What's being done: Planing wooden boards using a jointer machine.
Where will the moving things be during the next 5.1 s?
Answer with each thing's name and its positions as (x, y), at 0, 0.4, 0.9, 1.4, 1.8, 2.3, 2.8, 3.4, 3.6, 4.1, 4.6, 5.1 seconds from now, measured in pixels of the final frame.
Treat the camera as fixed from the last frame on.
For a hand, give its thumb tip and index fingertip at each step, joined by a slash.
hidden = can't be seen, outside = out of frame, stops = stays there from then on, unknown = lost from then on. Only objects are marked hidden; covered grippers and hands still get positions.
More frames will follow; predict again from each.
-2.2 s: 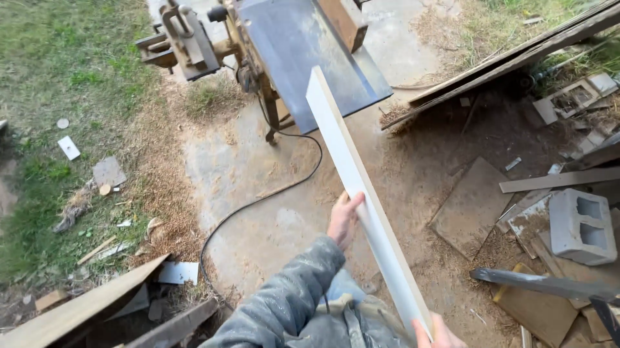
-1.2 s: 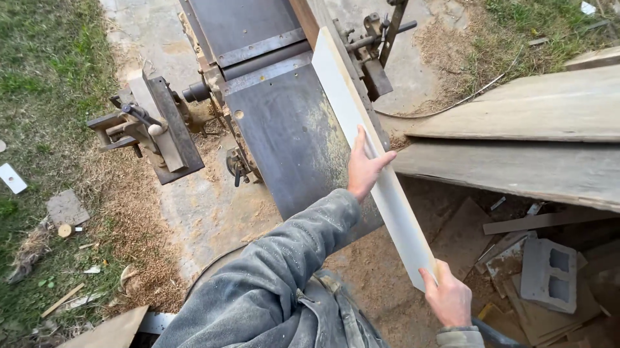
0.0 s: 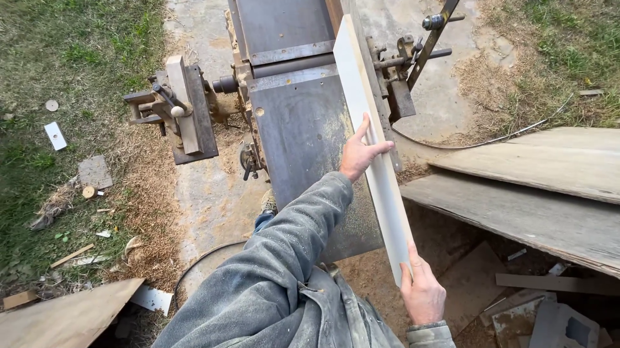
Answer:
white laminated board: (374, 150) (370, 125) (363, 94) (359, 70) (354, 54) (352, 44) (349, 39) (353, 32) (351, 31) (353, 27) (354, 8) outside
left hand: (392, 146)/(363, 111) (387, 128)/(358, 96) (380, 93)/(351, 69) (376, 68)/(350, 57) (374, 66)/(349, 58) (372, 61)/(350, 54) (363, 40)/(348, 44) (349, 60)/(361, 65) (350, 75)/(362, 83) (350, 77)/(362, 87) (329, 65)/(345, 77) (310, 56)/(321, 65)
right hand: (403, 265)/(413, 239) (400, 243)/(409, 217) (393, 207)/(402, 183) (382, 164)/(392, 139) (373, 135)/(384, 108) (365, 103)/(374, 70) (360, 78)/(365, 40) (361, 46)/(367, 3) (360, 37)/(368, 0) (360, 11)/(371, 4) outside outside

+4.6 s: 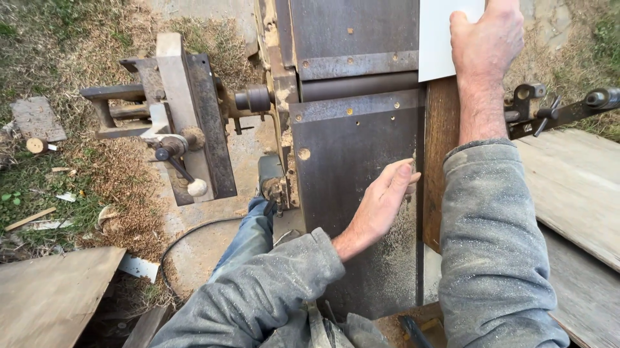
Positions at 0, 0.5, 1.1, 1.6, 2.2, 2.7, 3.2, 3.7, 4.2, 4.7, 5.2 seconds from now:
white laminated board: (441, 34) (449, 3) (421, 228) outside (435, 229) (431, 228) (425, 210) (431, 190) (437, 148) (427, 134) (435, 106)
left hand: (403, 171)/(409, 162) (382, 159)/(384, 147) (400, 223)/(414, 202) outside (465, 287)/(433, 220) (454, 262)/(425, 202) (451, 247)/(419, 186) (459, 213)/(427, 153) (462, 166)/(431, 108) (451, 152)/(417, 109) (454, 151)/(420, 110)
right hand: (466, 17)/(484, 5) (457, 47)/(488, 45) outside outside (424, 297)/(440, 302) (424, 327)/(446, 314) (418, 344)/(437, 327) (423, 319)/(444, 304) (424, 280)/(446, 265) (421, 259)/(444, 242) (426, 241)/(452, 220)

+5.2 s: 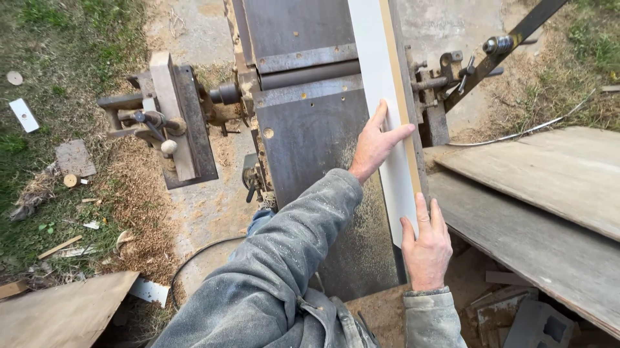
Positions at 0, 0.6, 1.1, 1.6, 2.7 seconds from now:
white laminated board: (386, 92) (377, 75) (376, 71) (376, 53) (382, 9)
left hand: (410, 128)/(379, 101) (407, 127)/(376, 104) (392, 118)/(377, 106) (379, 126)/(391, 122) (363, 115)/(377, 113)
right hand: (402, 220)/(421, 194) (393, 181)/(411, 150) (386, 144)/(404, 108) (382, 105)/(402, 61) (392, 2)/outside

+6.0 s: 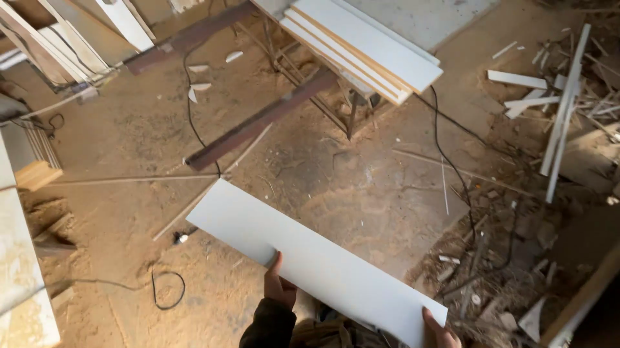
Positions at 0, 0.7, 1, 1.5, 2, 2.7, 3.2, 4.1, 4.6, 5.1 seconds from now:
white laminated board: (315, 263) (335, 154) (367, 132) (364, 95) (337, 96) (340, 92) (346, 90) (364, 86) (363, 14) hidden
left hand: (278, 257)/(287, 251) (294, 133)/(308, 131) (321, 101)/(332, 101) (339, 89)/(340, 94) (293, 80)/(278, 91) (300, 55)/(278, 62) (307, 61)/(283, 61) (380, 90)/(375, 66) (435, 125)/(442, 106) (364, 229)/(374, 231)
right hand: (423, 319)/(423, 314) (432, 205)/(426, 205) (450, 200)/(448, 199) (444, 145)/(441, 146) (423, 155)/(417, 161) (417, 161)/(412, 163) (412, 143)/(418, 152) (377, 134)/(405, 123) (348, 180)/(364, 177) (347, 236)/(353, 250)

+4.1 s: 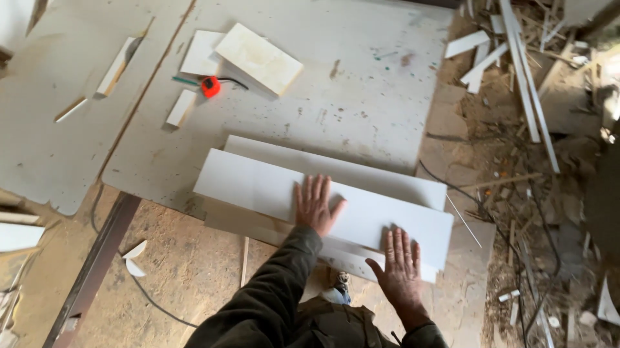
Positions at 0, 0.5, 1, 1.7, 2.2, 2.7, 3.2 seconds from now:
white laminated board: (325, 209) (423, 227) hidden hidden hidden hidden hidden
left hand: (344, 202)/(324, 176) (425, 214)/(418, 184) (407, 345)/(418, 335) outside outside outside outside
right hand: (369, 262)/(392, 233) (364, 322)/(378, 303) outside outside outside outside outside

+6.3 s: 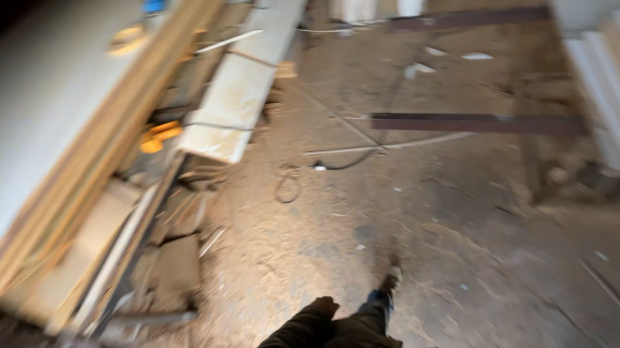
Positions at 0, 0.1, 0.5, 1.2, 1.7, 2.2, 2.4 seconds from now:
left hand: (340, 305)/(335, 305) (341, 298)/(334, 297) (359, 248)/(351, 249) (379, 222)/(368, 223) (415, 200)/(410, 198) (446, 147)/(440, 146) (460, 129)/(459, 133)

